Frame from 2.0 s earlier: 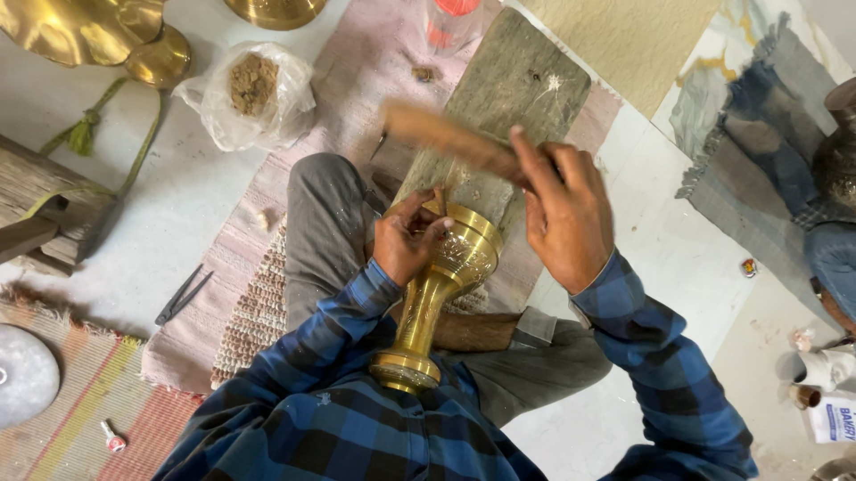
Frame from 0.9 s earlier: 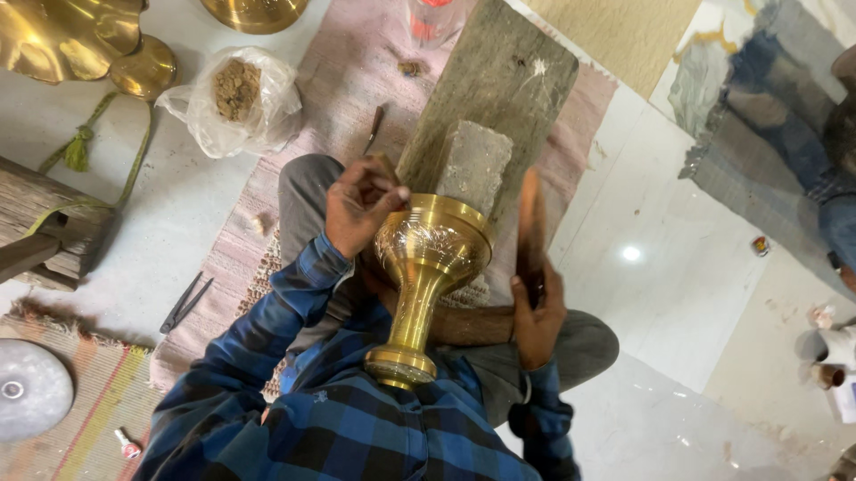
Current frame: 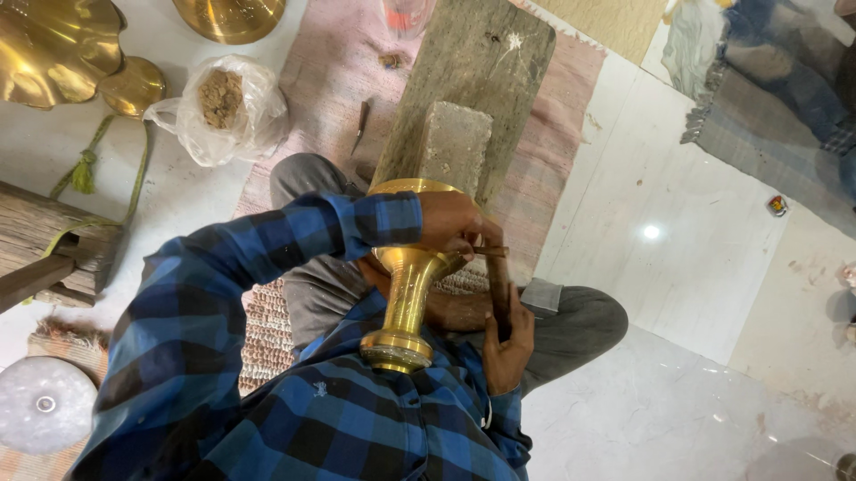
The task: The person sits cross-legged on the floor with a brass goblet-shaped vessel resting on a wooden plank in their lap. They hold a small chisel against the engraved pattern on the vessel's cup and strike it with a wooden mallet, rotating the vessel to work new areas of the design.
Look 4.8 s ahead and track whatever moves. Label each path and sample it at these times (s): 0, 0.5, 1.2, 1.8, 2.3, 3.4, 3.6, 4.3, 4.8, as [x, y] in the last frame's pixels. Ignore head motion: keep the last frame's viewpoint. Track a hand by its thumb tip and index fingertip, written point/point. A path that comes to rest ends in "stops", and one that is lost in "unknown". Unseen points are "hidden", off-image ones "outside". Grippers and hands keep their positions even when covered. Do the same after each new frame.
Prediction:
wooden mallet: [499, 283] [566, 299] [552, 290] [528, 281] [572, 287] [544, 280] [527, 277] stops
right hand: [488, 312]/[512, 283] [525, 321]/[562, 296] [524, 318]/[560, 290] [532, 318]/[567, 289] [534, 315]/[573, 286] [531, 317]/[564, 285] stops

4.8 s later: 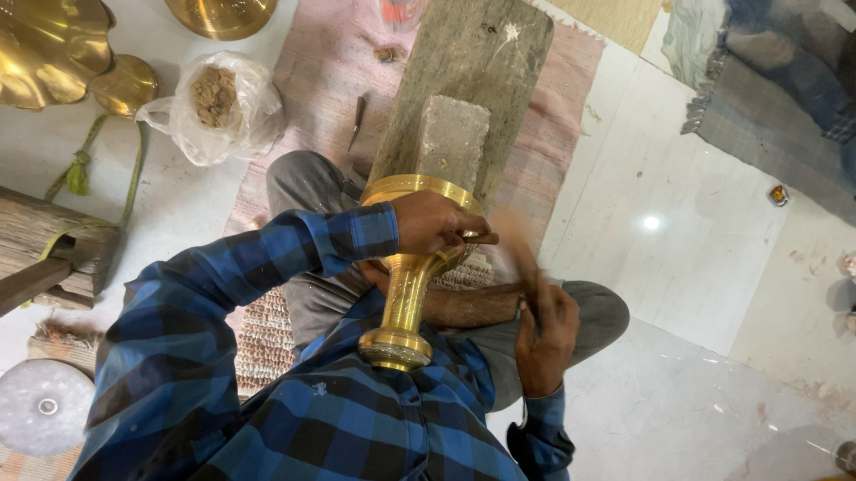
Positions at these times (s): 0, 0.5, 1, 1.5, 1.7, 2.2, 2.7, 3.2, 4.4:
wooden mallet: [524, 267] [524, 263] [520, 258] [519, 251] [587, 261] [583, 253] [579, 247] [564, 246] [542, 237]
small metal chisel: [476, 238] [475, 237] [471, 236] [469, 232] [471, 232] [470, 231] [469, 229] [465, 227] [463, 225]
left hand: [458, 248]/[492, 235] [454, 250]/[493, 233] [454, 247]/[489, 229] [455, 241]/[482, 225] [455, 242]/[487, 222] [451, 239]/[485, 222] [451, 237]/[482, 219] [447, 236]/[476, 214] [444, 236]/[473, 215]
right hand: [530, 306]/[561, 276] [534, 304]/[567, 272] [535, 300]/[560, 267] [535, 297]/[548, 264] [538, 294]/[573, 262] [535, 287]/[571, 254] [530, 283]/[562, 248] [530, 281]/[555, 252] [533, 273]/[551, 235]

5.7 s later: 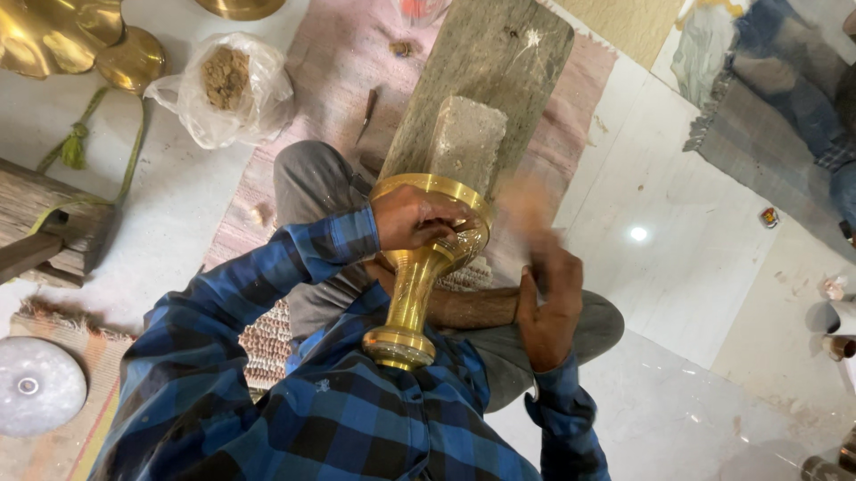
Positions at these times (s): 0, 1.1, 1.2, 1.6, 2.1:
wooden mallet: [535, 234] [534, 231] [501, 230] [546, 230] [529, 227]
right hand: [531, 269]/[553, 243] [534, 270]/[547, 230] [532, 271]/[542, 233] [534, 265]/[549, 226] [527, 263]/[547, 225]

